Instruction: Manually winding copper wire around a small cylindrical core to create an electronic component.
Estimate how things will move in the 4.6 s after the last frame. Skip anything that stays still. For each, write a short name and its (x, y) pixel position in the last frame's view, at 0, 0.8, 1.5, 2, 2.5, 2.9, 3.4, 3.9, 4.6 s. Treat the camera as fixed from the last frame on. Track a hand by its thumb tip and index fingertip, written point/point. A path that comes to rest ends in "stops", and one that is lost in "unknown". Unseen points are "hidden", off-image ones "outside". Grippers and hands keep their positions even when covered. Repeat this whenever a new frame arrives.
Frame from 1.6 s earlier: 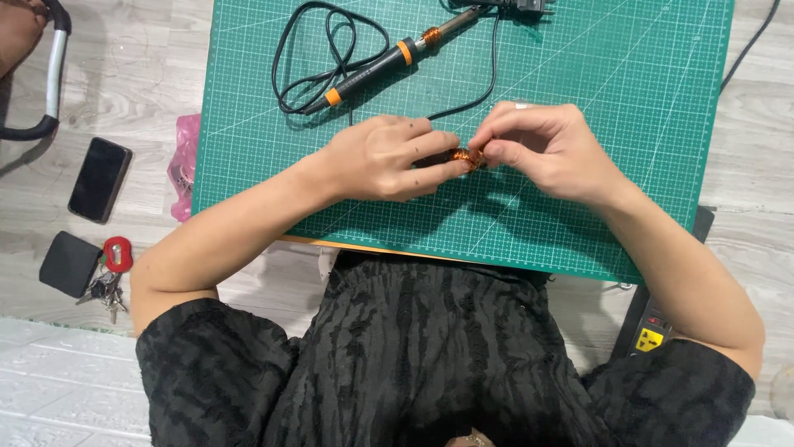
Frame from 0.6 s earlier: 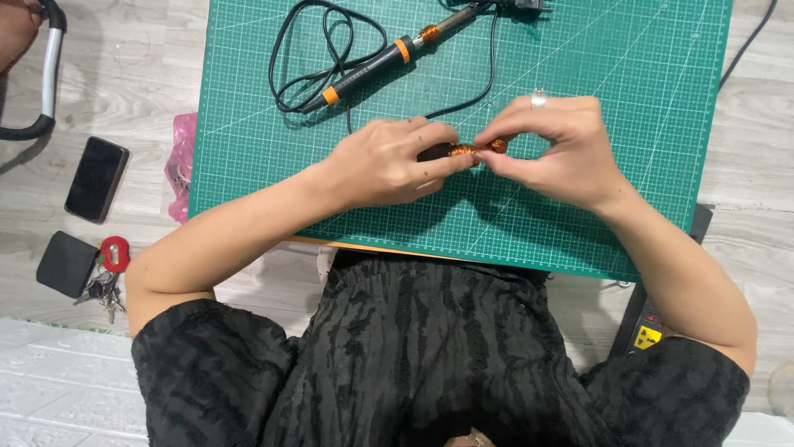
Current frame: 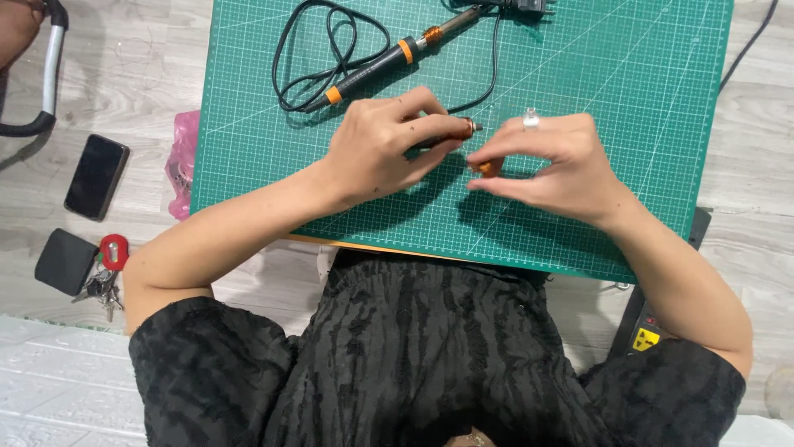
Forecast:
dark-handled cylindrical core wound with copper wire: (444, 133) (436, 127) (445, 130) (433, 104) (420, 87) (431, 99) (412, 89) (436, 118) (373, 38)
small copper wire bundle: (489, 166) (466, 172) (495, 152) (520, 121) (458, 166) (476, 158) (483, 141) (491, 122) (548, 107)
left hand: (453, 133)/(461, 130) (452, 131)/(467, 134) (458, 132)/(464, 147) (443, 115)/(451, 115) (433, 95)/(441, 94) (441, 114)/(453, 110) (439, 90)/(422, 87) (448, 135)/(458, 136) (401, 40)/(400, 35)
right hand: (477, 176)/(471, 163) (464, 162)/(462, 158) (476, 153)/(494, 143) (515, 139)/(515, 114) (479, 183)/(472, 163) (457, 178)/(465, 122) (473, 155)/(482, 132) (480, 134)/(495, 115) (547, 115)/(541, 97)

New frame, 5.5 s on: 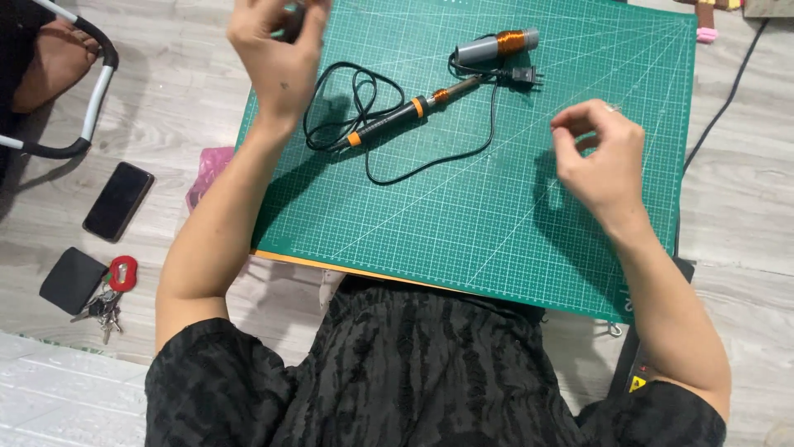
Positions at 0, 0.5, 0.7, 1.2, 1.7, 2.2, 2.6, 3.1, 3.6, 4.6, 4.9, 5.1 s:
dark-handled cylindrical core wound with copper wire: (293, 17) (436, 130) (448, 159) (458, 186) (451, 158) (460, 186) (445, 149) (449, 175) (451, 168) (454, 173) (449, 163) (449, 172)
small copper wire bundle: (606, 173) (651, 188) (651, 188) (651, 188) (651, 188) (651, 188) (651, 188) hidden hidden hidden hidden hidden
left hand: outside (448, 130)/(459, 130) (460, 159)/(466, 146) (458, 185)/(473, 183) (454, 163)/(463, 146) (463, 186)/(470, 174) (454, 160)/(461, 135) (455, 181)/(458, 163) (462, 176)/(468, 158) (464, 182)/(471, 165) (459, 168)/(462, 153) (456, 176)/(459, 162)
right hand: (563, 133)/(555, 125) (471, 177)/(461, 157) (487, 158)/(475, 159) (481, 156)/(471, 157) (489, 160)/(479, 164) (484, 155)/(480, 153) (477, 170)/(467, 171) (486, 151)/(482, 160) (486, 159)/(477, 157) (486, 166)/(475, 170) (475, 170)/(473, 175) (471, 177)/(475, 179)

